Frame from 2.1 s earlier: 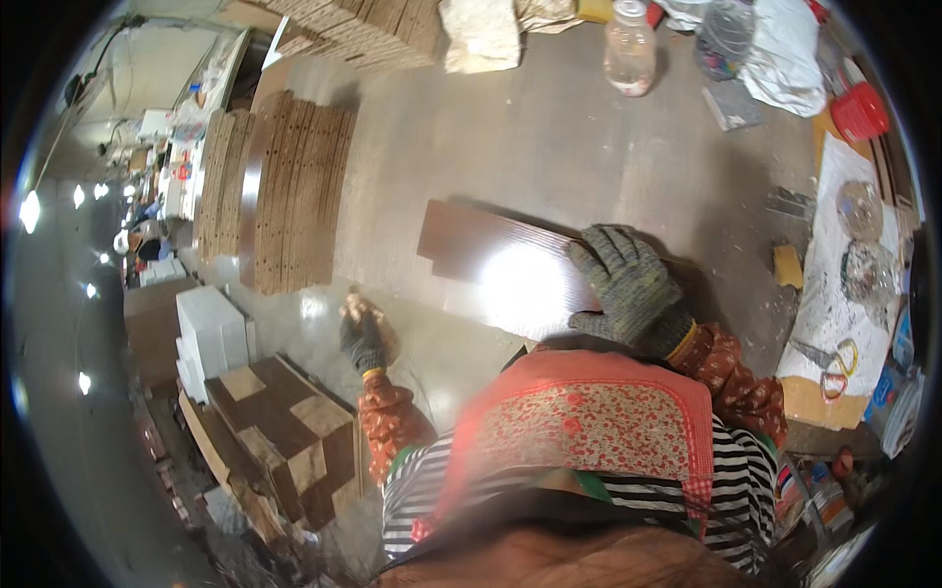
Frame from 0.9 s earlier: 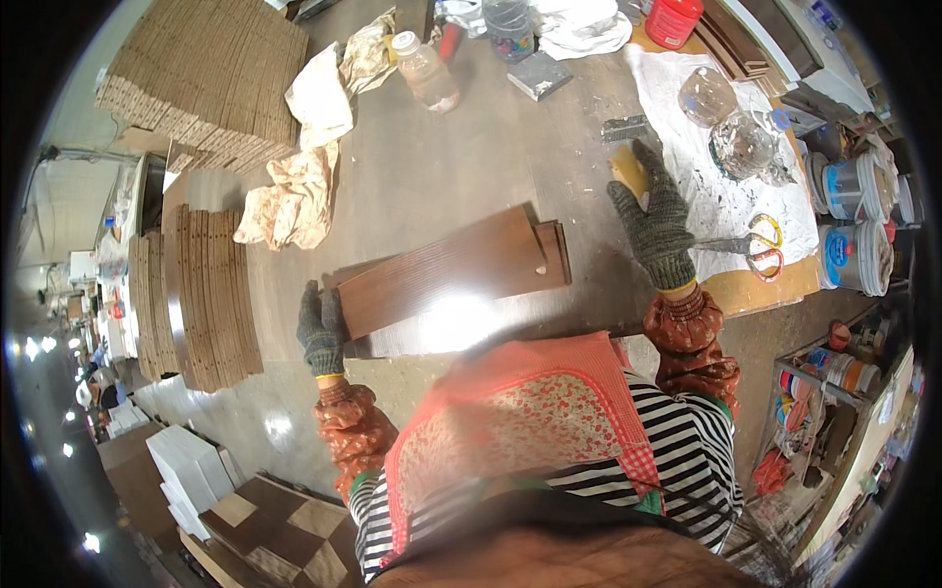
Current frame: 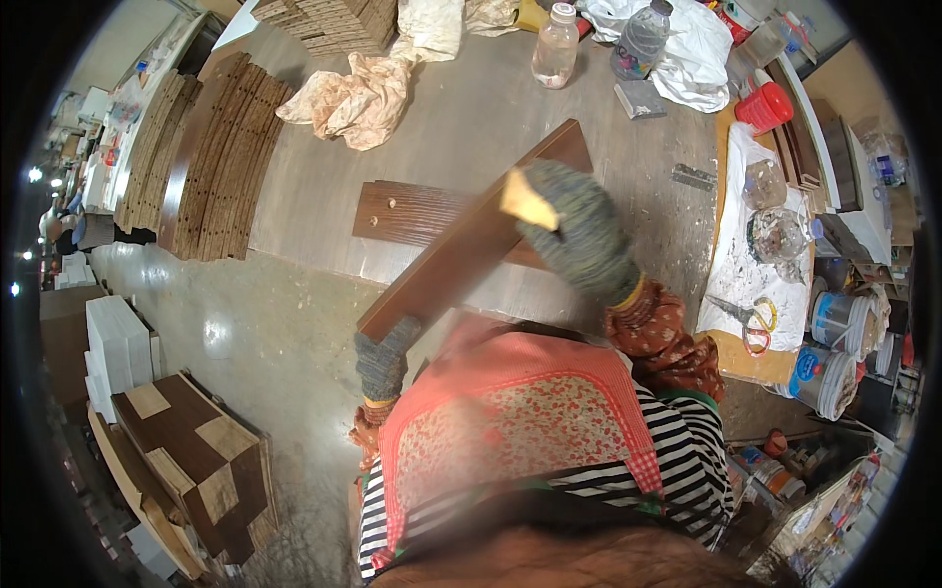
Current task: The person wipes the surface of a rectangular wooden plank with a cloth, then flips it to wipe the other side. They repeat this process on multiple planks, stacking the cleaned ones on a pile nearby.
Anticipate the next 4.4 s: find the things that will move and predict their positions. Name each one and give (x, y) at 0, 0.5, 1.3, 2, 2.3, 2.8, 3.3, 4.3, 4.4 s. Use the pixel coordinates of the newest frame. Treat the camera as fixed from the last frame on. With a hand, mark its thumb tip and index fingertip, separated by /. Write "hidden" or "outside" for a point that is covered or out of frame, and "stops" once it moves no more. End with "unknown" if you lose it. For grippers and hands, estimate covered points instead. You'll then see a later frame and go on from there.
brown wooden plank: (468, 243) (472, 243) (479, 217) (459, 233) (459, 234) (464, 232) (462, 234) (367, 216) (360, 210)
small yellow sanding pad: (527, 201) (530, 172) (433, 243) (565, 97) (556, 103) (550, 110) (589, 111) (496, 210) (487, 225)
left hand: (410, 325)/(398, 308) (409, 330)/(393, 316) (403, 332)/(387, 313) (392, 344)/(376, 323) (394, 339)/(376, 317) (398, 334)/(383, 315) (390, 327)/(399, 304) (321, 219)/(287, 203) (318, 206)/(283, 187)
right hand: (533, 225)/(529, 180) (526, 212)/(507, 182) (448, 265)/(424, 248) (564, 117)/(549, 99) (557, 131)/(537, 103) (546, 126)/(539, 98) (583, 128)/(592, 88) (498, 201)/(477, 178) (489, 225)/(468, 195)

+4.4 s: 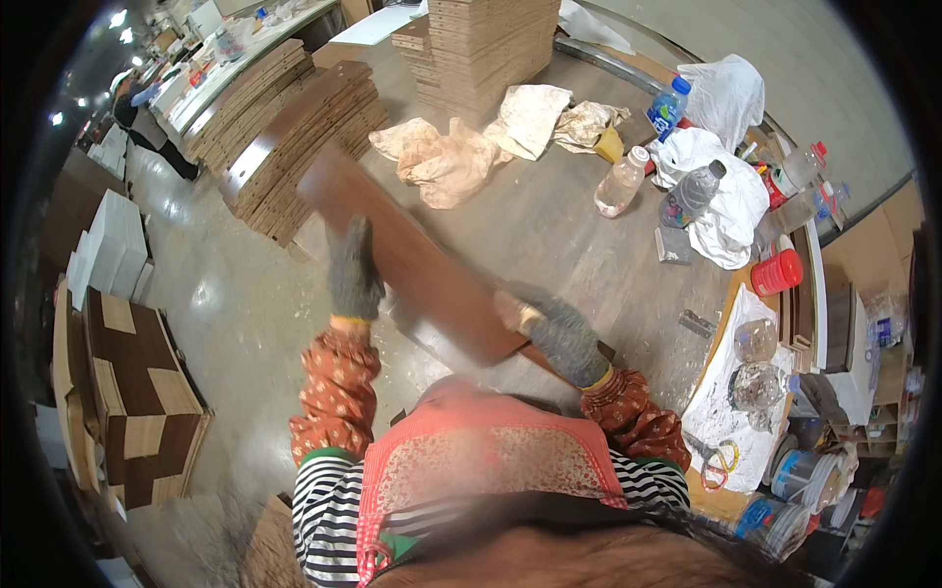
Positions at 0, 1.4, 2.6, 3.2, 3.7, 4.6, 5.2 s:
brown wooden plank: (412, 257) (517, 272) (511, 320) (502, 289) (490, 322) (375, 240) (296, 251)
small yellow sanding pad: (518, 313) (481, 311) (628, 263) (653, 274) (528, 283) (715, 358) (715, 358)
left hand: (379, 237)/(358, 205) (425, 347)/(448, 286) (392, 383)/(427, 329) (422, 390)/(445, 318) (432, 396)/(462, 339) (384, 353)/(354, 301) (301, 374)/(268, 322)
right hand: (520, 314)/(510, 283) (484, 328)/(479, 310) (613, 278)/(606, 244) (635, 281)/(642, 254) (527, 305)/(518, 282) (610, 289)/(617, 241) (421, 207)/(432, 185)

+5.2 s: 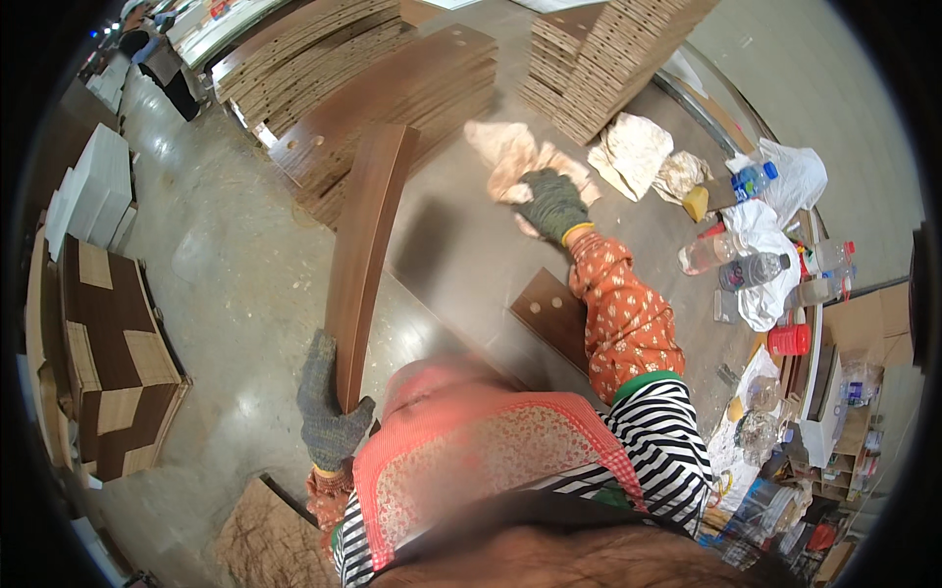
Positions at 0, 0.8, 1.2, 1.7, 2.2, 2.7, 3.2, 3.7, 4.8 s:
brown wooden plank: (365, 250) (487, 216) (507, 166) (435, 283) (499, 166) (460, 221) (468, 209) stops
stained beige cloth: (523, 165) (579, 178) (449, 192) (435, 222) (407, 255) (498, 129) (622, 210) (602, 207) (744, 249)
clear bottle with white cap: (711, 251) (711, 251) (711, 251) (711, 251) (711, 251) (711, 251) (711, 251) (711, 251) (707, 203)
left hand: (363, 401)/(326, 339) (455, 301)/(450, 248) (446, 286)/(429, 252) (433, 311)/(426, 273) (425, 307)/(417, 285) (429, 291)/(419, 260) (430, 288)/(419, 257) (420, 288)/(412, 261) (418, 287)/(410, 258)
right hand: (508, 218)/(519, 193) (588, 194)/(602, 168) (478, 225)/(462, 207) (443, 227)/(444, 197) (425, 274)/(406, 231) (519, 124)/(521, 118) (640, 216)/(640, 188) (604, 211)/(616, 194) (732, 243)/(738, 237)

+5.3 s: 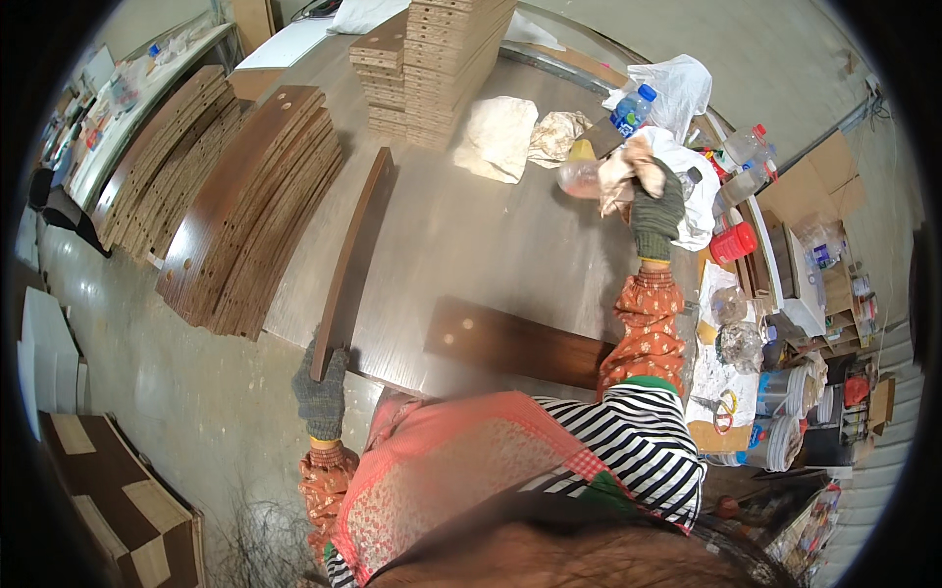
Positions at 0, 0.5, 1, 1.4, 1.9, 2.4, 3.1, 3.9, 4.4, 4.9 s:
brown wooden plank: (352, 257) (360, 278) (346, 344) (385, 211) (373, 230) (378, 220) (373, 274) (376, 249) (278, 221) (296, 232)
stained beige cloth: (630, 172) (584, 134) (348, 254) (327, 318) (317, 327) (326, 317) (430, 133) (327, 389) (392, 123) (468, 38)
left hand: (341, 356)/(322, 333) (346, 367)/(328, 342) (347, 375)/(329, 349) (348, 382)/(334, 359) (351, 382)/(331, 360) (351, 381)/(332, 360) (360, 371)/(335, 341) (356, 382)/(331, 368) (288, 347)/(225, 330) (329, 347)/(257, 320)
right hand: (638, 176)/(647, 164) (578, 153)/(592, 132) (343, 259)/(329, 240) (340, 348)/(313, 327) (332, 342)/(307, 319) (336, 324)/(319, 305) (430, 153)/(440, 141) (345, 385)/(311, 376) (321, 179)/(325, 111) (388, 138)/(381, 102)

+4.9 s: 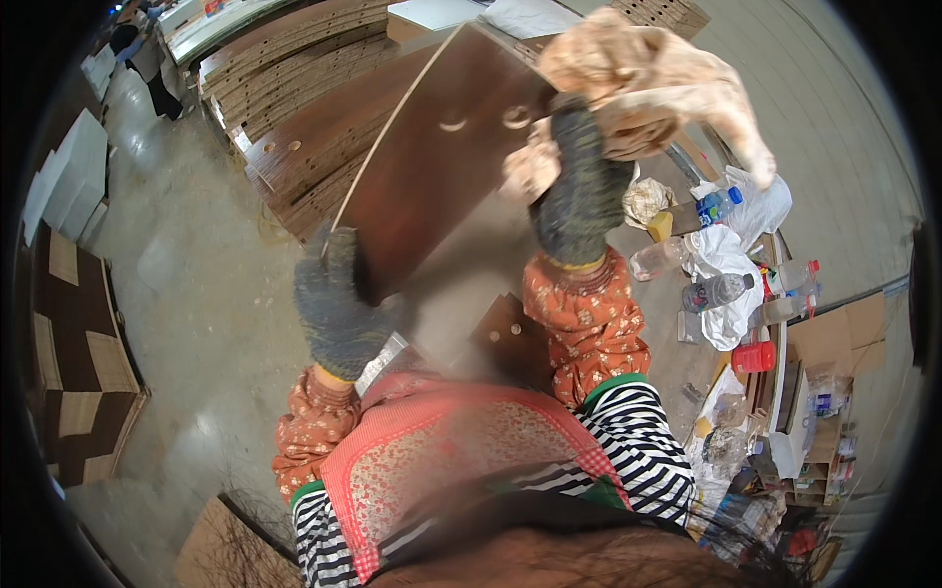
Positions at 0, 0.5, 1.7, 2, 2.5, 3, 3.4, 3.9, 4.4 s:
brown wooden plank: (427, 169) (372, 248) (420, 290) (411, 319) (416, 313) (428, 304) (455, 225) (419, 277) (416, 227)
stained beige cloth: (648, 91) (422, 254) (465, 160) (400, 252) (416, 232) (446, 199) (404, 313) (527, 172) (542, 188)
left hand: (387, 290)/(340, 229) (367, 365)/(343, 273) (391, 374)/(399, 321) (393, 381)/(394, 324) (405, 371)/(385, 310) (425, 380)/(386, 309) (424, 369)/(400, 308) (420, 371)/(372, 299) (402, 345)/(359, 275)
right hand: (550, 134)/(558, 103) (441, 244)/(433, 212) (451, 213)/(452, 186) (415, 256)/(407, 224) (429, 245)/(420, 235) (462, 218)/(457, 194) (429, 315)/(403, 284) (530, 208)/(530, 180) (535, 203)/(553, 198)

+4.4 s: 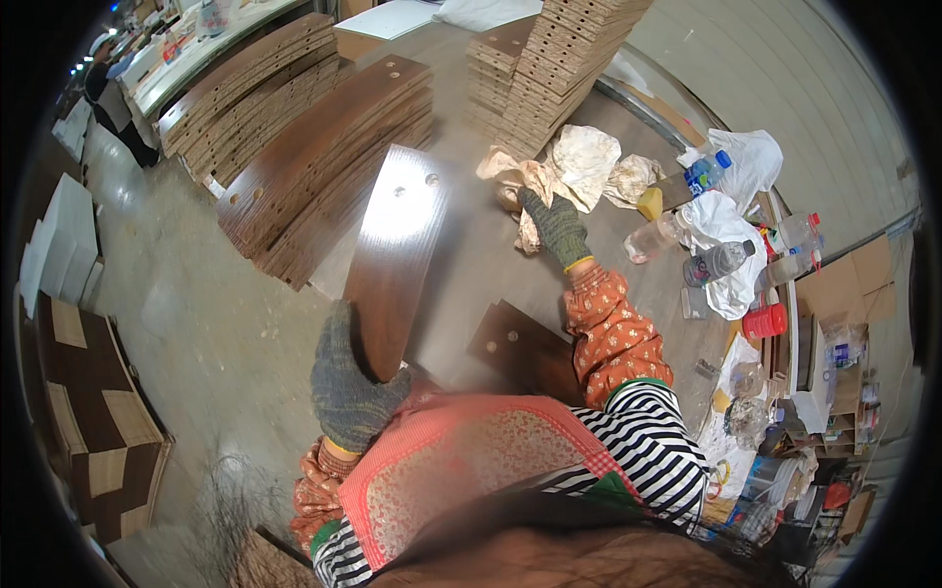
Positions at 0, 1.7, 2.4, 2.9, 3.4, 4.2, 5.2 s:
brown wooden plank: (395, 250) (407, 308) (412, 302) (409, 267) (369, 193) (407, 315) (403, 339)
stained beige cloth: (523, 184) (396, 212) (449, 191) (388, 316) (432, 242) (392, 258) (363, 288)
left hand: (400, 369)/(346, 308) (411, 394)/(368, 331) (411, 390)/(365, 328) (418, 366)/(389, 307) (412, 327)/(330, 271) (349, 375)/(346, 340) (394, 376)/(387, 355)
right hand: (517, 201)/(535, 192) (404, 228)/(399, 198) (451, 203)/(463, 182) (411, 304)/(402, 290) (418, 279)/(421, 229) (466, 270)/(440, 245) (378, 318)/(364, 272)

